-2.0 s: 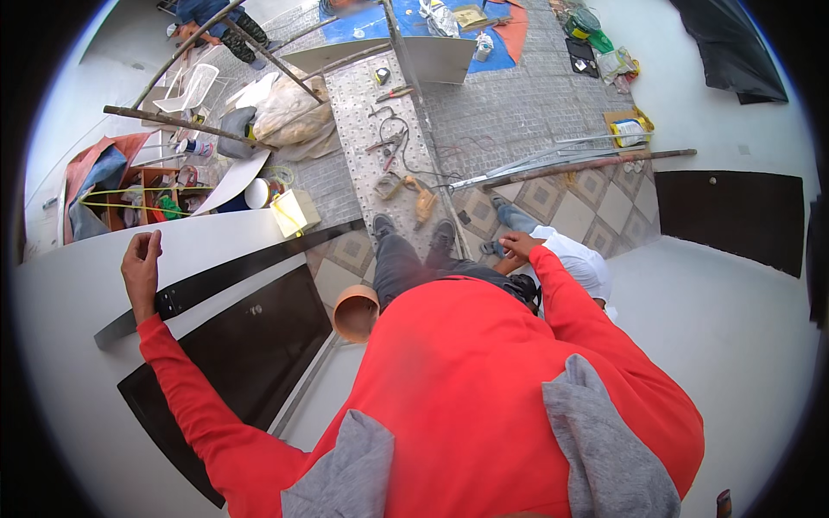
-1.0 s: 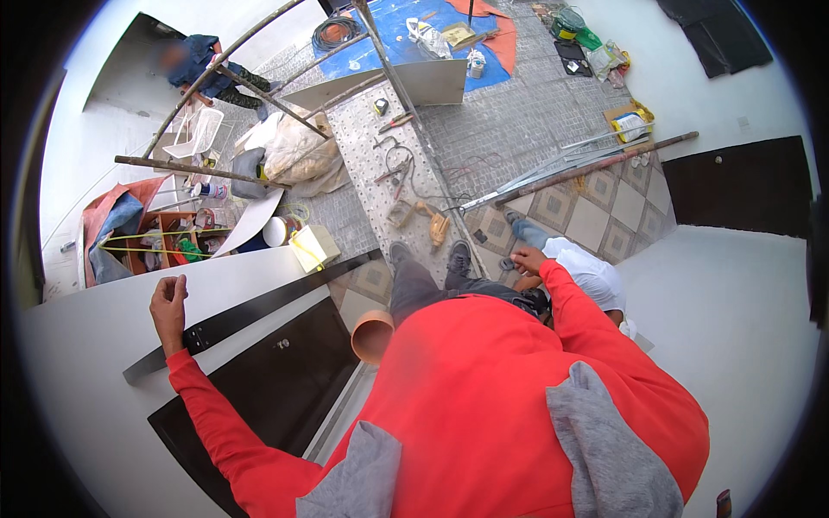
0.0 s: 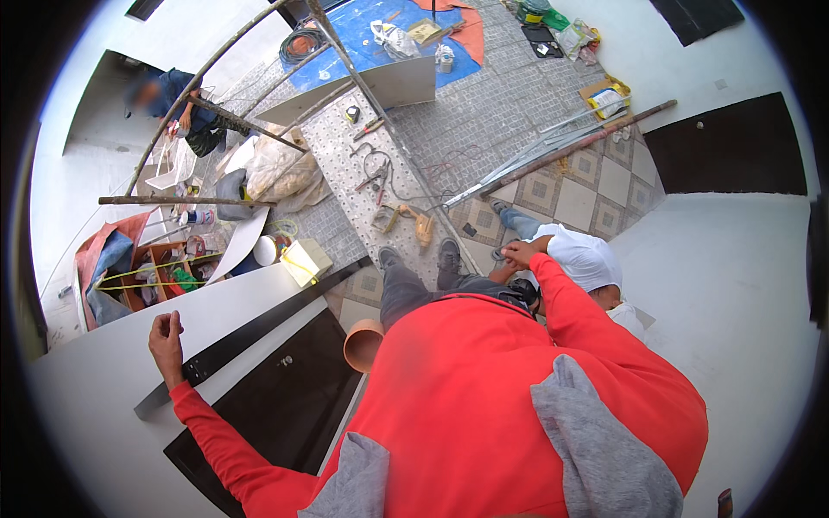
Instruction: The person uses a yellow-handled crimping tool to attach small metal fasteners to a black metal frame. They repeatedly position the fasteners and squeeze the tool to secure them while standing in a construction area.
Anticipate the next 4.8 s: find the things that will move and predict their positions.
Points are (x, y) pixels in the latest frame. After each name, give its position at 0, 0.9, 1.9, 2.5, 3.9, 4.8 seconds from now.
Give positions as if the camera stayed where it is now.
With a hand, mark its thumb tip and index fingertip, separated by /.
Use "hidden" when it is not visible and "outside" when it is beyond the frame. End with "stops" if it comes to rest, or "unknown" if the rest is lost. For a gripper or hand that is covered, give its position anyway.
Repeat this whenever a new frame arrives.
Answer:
left hand: (173, 311)/(175, 321) (158, 314)/(164, 325) (158, 315)/(163, 328) (160, 317)/(165, 330) (169, 304)/(172, 307) (173, 285)/(177, 289)
right hand: (498, 251)/(500, 254) (520, 271)/(517, 272) (504, 314)/(501, 310) (508, 311)/(505, 313) (492, 329)/(495, 325) (508, 346)/(507, 343)

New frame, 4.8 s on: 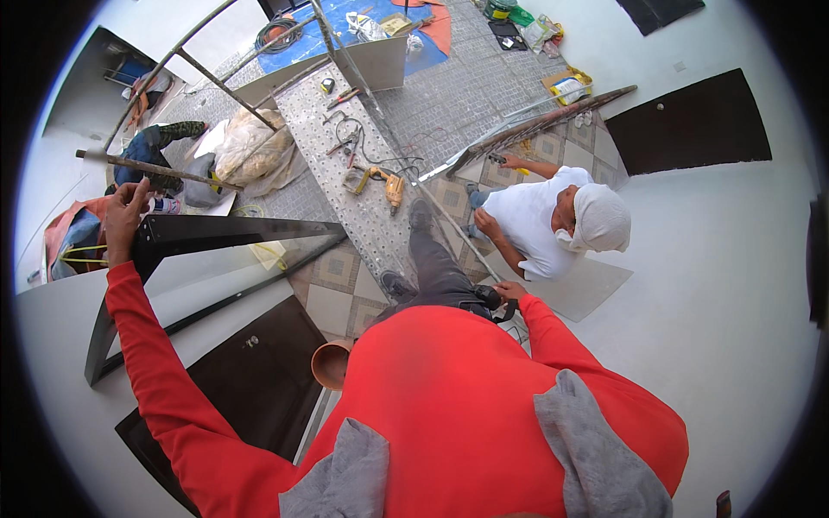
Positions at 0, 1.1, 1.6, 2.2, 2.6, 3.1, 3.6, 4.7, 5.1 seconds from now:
yellow-handled rivet crimping tool: (501, 159) (501, 159) (501, 159) (501, 159) (501, 159) (501, 159) (501, 159) (487, 195) (479, 203)
black metal frame: (201, 259) (208, 258) (210, 257) (205, 260) (205, 258) (194, 260) (198, 260) (203, 261) (184, 265)
left hand: (143, 181)/(144, 193) (148, 182)/(147, 196) (146, 180)/(147, 193) (144, 183)/(143, 196) (144, 186)/(145, 196) (146, 188)/(146, 200) (145, 187)/(146, 198) (142, 194)/(144, 205) (133, 191)/(127, 186)
right hand: (490, 287)/(488, 288) (485, 287)/(482, 288) (483, 284)/(481, 285) (502, 171)/(513, 162) (488, 173)/(499, 162) (465, 182)/(471, 172) (470, 190)/(475, 181) (492, 202)/(491, 193) (498, 207)/(502, 192)

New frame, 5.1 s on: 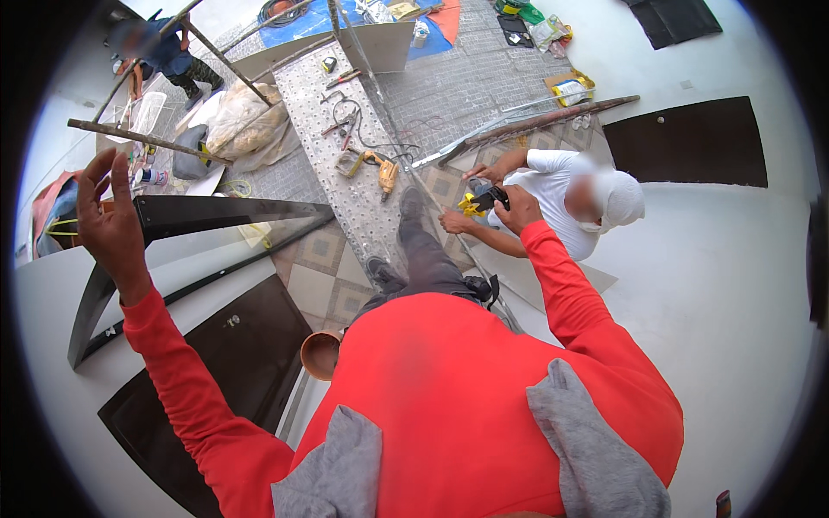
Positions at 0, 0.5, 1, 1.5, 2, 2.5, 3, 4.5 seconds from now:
yellow-handled rivet crimping tool: (481, 199) (378, 221) (343, 212) (348, 198) (344, 205) (342, 212) (339, 216) (334, 220)
left hand: (122, 165)/(116, 159) (390, 255)/(391, 228) (329, 233)/(318, 210) (326, 255)/(307, 217) (288, 228)/(286, 216) (299, 233)/(291, 229) (287, 238)/(288, 234) (290, 243)/(287, 235)
right hand: (497, 204)/(501, 190) (412, 216)/(402, 204) (360, 278)/(355, 265) (392, 261)/(389, 259) (392, 269)/(388, 266) (391, 276)/(389, 273) (389, 279)/(392, 276) (391, 288)/(388, 284)

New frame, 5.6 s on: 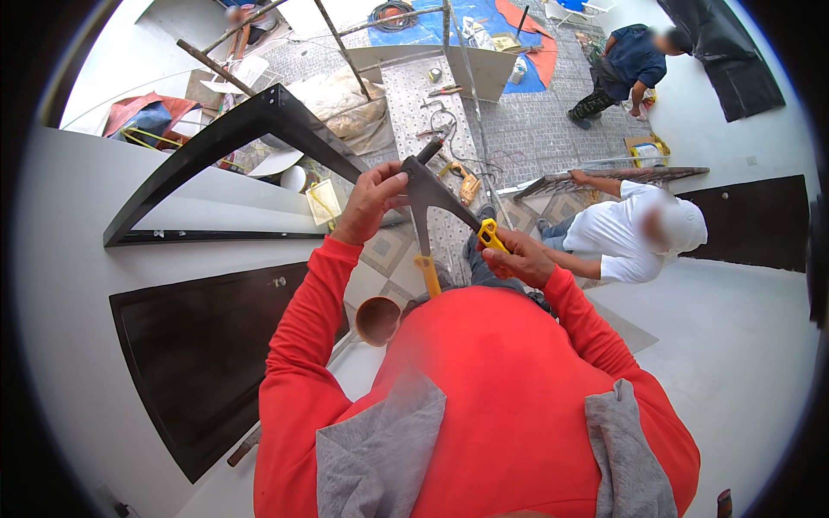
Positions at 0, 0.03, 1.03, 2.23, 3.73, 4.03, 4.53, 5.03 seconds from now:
yellow-handled rivet crimping tool: (433, 197) (433, 197) (428, 199) (438, 199) (452, 179) (449, 182) (440, 196) (445, 206)
left hand: (402, 175)/(413, 170) (403, 175)/(413, 170) (401, 180)/(417, 145) (424, 197)/(438, 193) (379, 306)/(379, 303) (374, 309)/(373, 306) (384, 311)/(380, 308) (383, 312)/(381, 307)
right hand: (484, 250)/(480, 251) (484, 250)/(480, 251) (488, 250)/(485, 248) (482, 259)/(474, 246) (491, 237)/(497, 225) (491, 237)/(498, 222) (485, 245)/(489, 229) (486, 250)/(487, 233)

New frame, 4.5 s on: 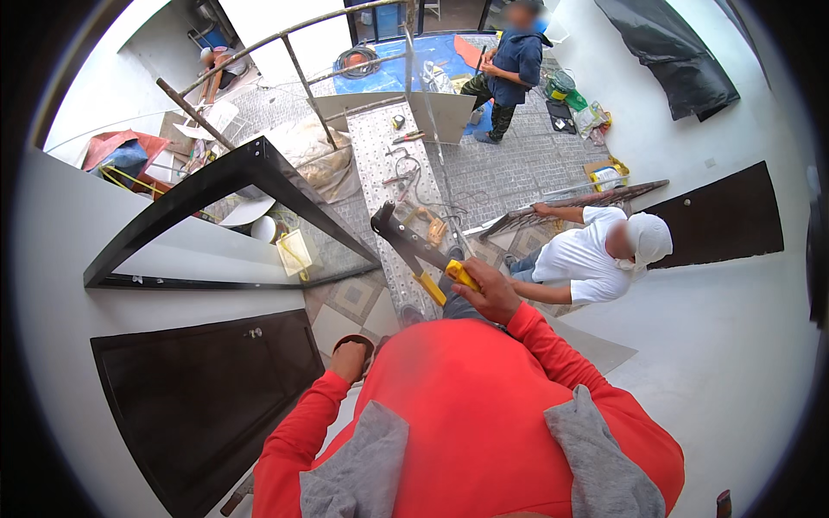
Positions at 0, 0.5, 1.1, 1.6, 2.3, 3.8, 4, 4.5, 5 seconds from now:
yellow-handled rivet crimping tool: (409, 245) (415, 255) (404, 262) (400, 263) (397, 265) (398, 220) stops
left hand: (362, 360)/(359, 357) (362, 361)/(359, 356) (343, 246)/(348, 234) (349, 240)/(351, 227) (349, 246)/(348, 239) (386, 254)/(393, 245) (402, 254)/(405, 246) (381, 257)/(387, 250) (395, 240)/(393, 220)
right hand: (456, 288)/(458, 273) (457, 292)/(456, 276) (450, 298)/(449, 277) (448, 295)/(449, 279) (446, 296)/(446, 281) (448, 272)/(449, 266) (438, 276)/(431, 259) (450, 270)/(444, 250) (446, 280)/(434, 268)

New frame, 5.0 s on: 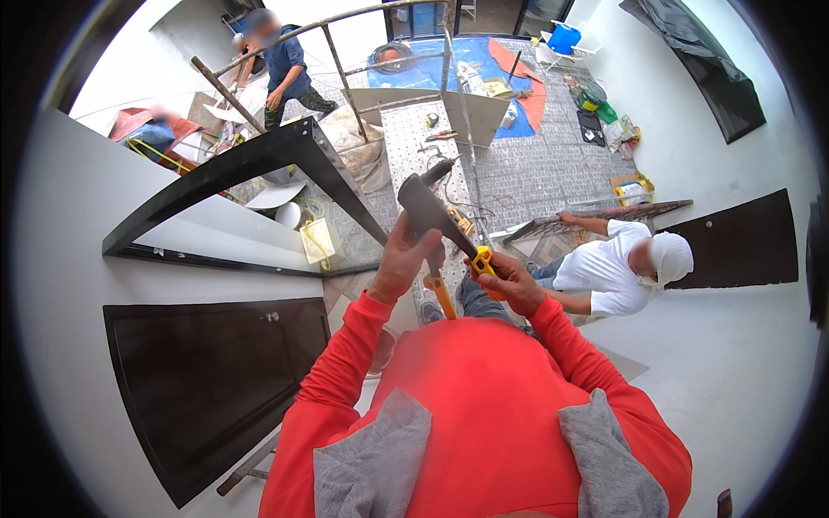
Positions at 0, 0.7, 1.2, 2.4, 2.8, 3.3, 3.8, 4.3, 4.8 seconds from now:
yellow-handled rivet crimping tool: (434, 218) (566, 107) (589, 22) (482, 150) (447, 216) (450, 253) (469, 257) (470, 274) (466, 281)
small metal rivet: hidden hidden hidden (561, 79) (472, 201) (463, 235) (480, 242) (478, 265) (472, 271)
left hand: (437, 233)/(435, 214) (573, 138)/(546, 72) (585, 51)/outside (503, 139)/(482, 128) (455, 222)/(438, 209) (454, 266)/(436, 258) (466, 273)/(453, 265) (472, 290)/(456, 283) (470, 291)/(455, 288)
right hand: (480, 278)/(468, 265) (516, 161)/(513, 137) outside (570, 72)/(553, 69) (479, 201)/(471, 193) (468, 228)/(464, 236) (483, 236)/(478, 246) (485, 254)/(480, 263) (476, 261)/(471, 269)

